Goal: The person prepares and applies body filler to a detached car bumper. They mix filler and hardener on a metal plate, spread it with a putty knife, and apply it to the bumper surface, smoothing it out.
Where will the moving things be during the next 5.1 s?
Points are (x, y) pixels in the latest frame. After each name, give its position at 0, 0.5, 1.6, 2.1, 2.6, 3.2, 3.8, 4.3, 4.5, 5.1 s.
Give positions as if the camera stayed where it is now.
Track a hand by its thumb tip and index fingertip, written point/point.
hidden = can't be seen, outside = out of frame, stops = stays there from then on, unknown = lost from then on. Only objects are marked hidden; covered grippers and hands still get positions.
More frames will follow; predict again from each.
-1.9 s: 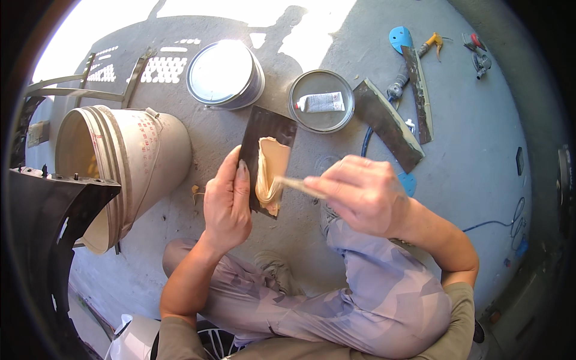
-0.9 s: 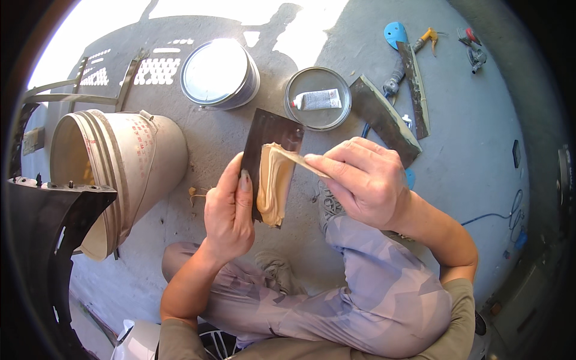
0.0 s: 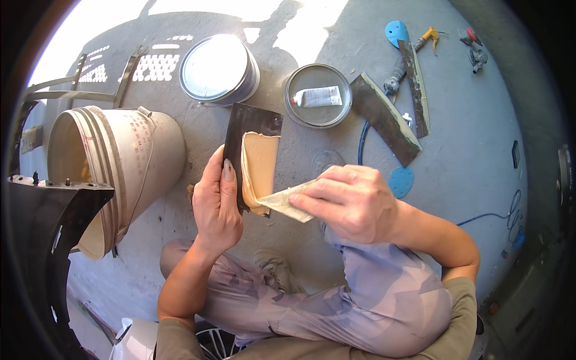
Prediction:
small rectangular metal mixing plate: (253, 157) (282, 174) (288, 182) (238, 152) (268, 175) (266, 167) (270, 170) (282, 172) (269, 167) (273, 170)
small putty spreader: (290, 202) (305, 190) (319, 159) (312, 198) (330, 165) (299, 202) (307, 163) (312, 161) (305, 169) (297, 190)
left hand: (232, 169)/(240, 146) (233, 185)/(251, 155) (254, 186)/(273, 157) (226, 150)/(241, 132) (239, 174)/(257, 151) (258, 170)/(265, 146) (251, 170)/(260, 145) (253, 172)/(262, 146) (250, 170)/(260, 145) (248, 173)/(254, 147)
right hand: (322, 194)/(302, 177) (324, 205)/(304, 204) (329, 150)/(328, 114) (319, 191)/(311, 160) (341, 186)/(322, 181) (324, 206)/(304, 195) (327, 198)/(312, 185) (329, 193)/(308, 178) (334, 191)/(315, 174) (329, 200)/(306, 187)

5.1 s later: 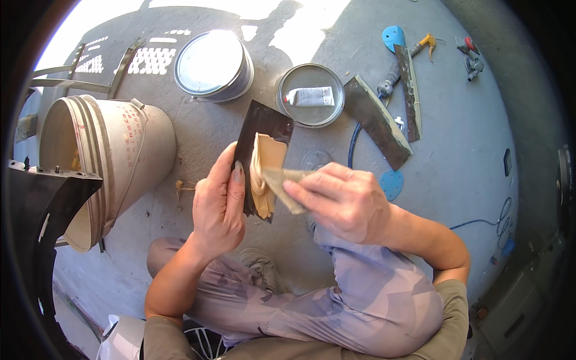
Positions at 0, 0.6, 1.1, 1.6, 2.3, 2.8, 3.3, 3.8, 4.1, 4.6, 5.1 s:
small rectangular metal mixing plate: (264, 159) (262, 158) (261, 159) (267, 176) (264, 165) (271, 158) (204, 73) (209, 69) stops
small putty spreader: (286, 187) (293, 183) (290, 185) (297, 193) (339, 164) (294, 186) (331, 186) (410, 194) (443, 204) hidden hidden
long wide metal scraper blade: (378, 121) (378, 121) (378, 121) (378, 121) (378, 121) (378, 121) (378, 121) (376, 123) (382, 119) outside (185, 285)
left hand: (237, 168)/(245, 142) (240, 171)/(248, 142) (233, 170)/(240, 143) (221, 185)/(242, 153) (222, 177)/(240, 143) (243, 156)/(263, 138) (187, 78)/(182, 72) (359, 128)/(350, 129) (369, 122)/(359, 131) unknown
right hand: (318, 198)/(296, 184) (323, 187)/(308, 169) (317, 199)/(300, 182) (311, 212)/(296, 213) (352, 151)/(354, 109) (299, 177)/(293, 140) (340, 178)/(319, 141) (419, 195)/(412, 149) (443, 215)/(453, 175) unknown

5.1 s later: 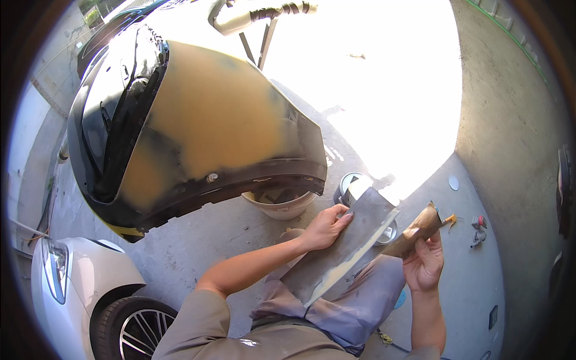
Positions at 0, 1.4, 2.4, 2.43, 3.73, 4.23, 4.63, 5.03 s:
small putty spreader: (417, 231) (247, 122) (227, 144) (225, 154) (254, 150) (289, 119) (271, 159) (302, 196)
long wide metal scraper blade: (340, 247) (244, 338) (222, 345) (221, 344) (224, 345) (225, 341) (224, 337) (224, 322)
left hand: (352, 214)/(350, 215) (249, 328)/(246, 325) (230, 335)/(234, 332) (230, 335)/(234, 333) (228, 338)/(231, 334) (228, 333)/(232, 332) (225, 331)/(230, 328) (227, 325)/(231, 312)
right hand: (419, 242)/(424, 215) (252, 141)/(234, 117) (225, 159)/(214, 138) (219, 172)/(208, 151) (256, 169)/(244, 150) (294, 139)/(285, 117) (268, 174)/(261, 157) (308, 212)/(302, 192)

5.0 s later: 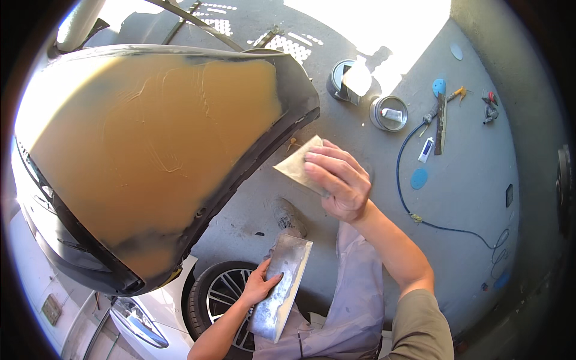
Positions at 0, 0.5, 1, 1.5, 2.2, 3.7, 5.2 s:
small putty spreader: (303, 165) (356, 210) (364, 207) (300, 153) (308, 161) (309, 155) (308, 163)
long wide metal scraper blade: (281, 287) (312, 199) (255, 224) (200, 93) (205, 131) (208, 90) (227, 166)
left hand: (282, 276)/(279, 258) (300, 221)/(306, 197) (223, 272)/(218, 240) (121, 118)/(143, 75) (139, 184)/(154, 130) (132, 110)/(153, 72) (189, 237)/(191, 188)
right hand: (316, 175)/(301, 167) (337, 200)/(316, 182) (348, 183)/(319, 159) (292, 116)/(255, 76) (300, 124)/(252, 97) (298, 111)/(260, 82) (313, 127)/(263, 127)

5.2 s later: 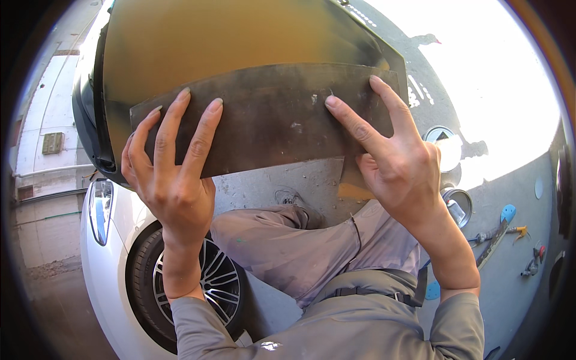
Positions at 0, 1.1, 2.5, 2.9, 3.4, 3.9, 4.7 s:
small putty spreader: (355, 183) (361, 171) (359, 229) (365, 178) (361, 180) (353, 188) (357, 224)
long wide metal scraper blade: (268, 117) (289, 8) (268, 165) (288, 10) (276, 28) (259, 101) (280, 170)
left hand: (181, 160)/(217, 110) outside (187, 186)/(225, 147) outside (200, 17)/outside (165, 126)/(217, 77) (205, 193)/(235, 162)
right hand: (385, 152)/(334, 107) (390, 108)/(362, 48) (373, 198)/(334, 153) (389, 112)/(362, 52) (379, 118)/(354, 57) (376, 154)/(338, 100) (368, 191)/(334, 159)

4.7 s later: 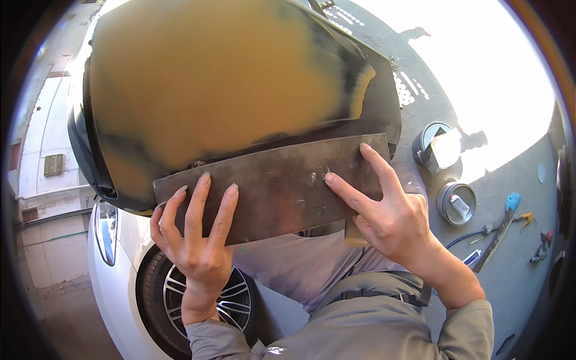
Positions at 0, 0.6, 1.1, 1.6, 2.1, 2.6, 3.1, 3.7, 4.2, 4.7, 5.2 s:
small putty spreader: (356, 234) (362, 187) (354, 198) (346, 211) (347, 229) (483, 273) (455, 243) (492, 241) (366, 62) (353, 131) (414, 208)
long wide metal scraper blade: (275, 187) (276, 24) (260, 53) (250, 150) (266, 183) (392, 216) (427, 196) (412, 203) (385, 206) (388, 209) (406, 195)
left hand: (205, 215)/(231, 183) (184, 13)/outside (170, 55)/(204, 13) (162, 186)/(194, 139) (206, 219)/(222, 187) (326, 235)/(339, 214) (407, 207)/(410, 194) (382, 215)/(390, 201) (368, 208)/(374, 201) (365, 212)/(372, 209) (380, 213)/(391, 205)
right hand: (366, 200)/(328, 172) (375, 115)/(346, 56) (367, 129)/(330, 64) (367, 177)/(317, 135) (360, 199)/(322, 173) (501, 227)/(510, 192) (459, 258)/(463, 250) (494, 214)/(493, 195) (390, 91)/(374, 61) (366, 162)/(347, 133) (416, 234)/(409, 217)

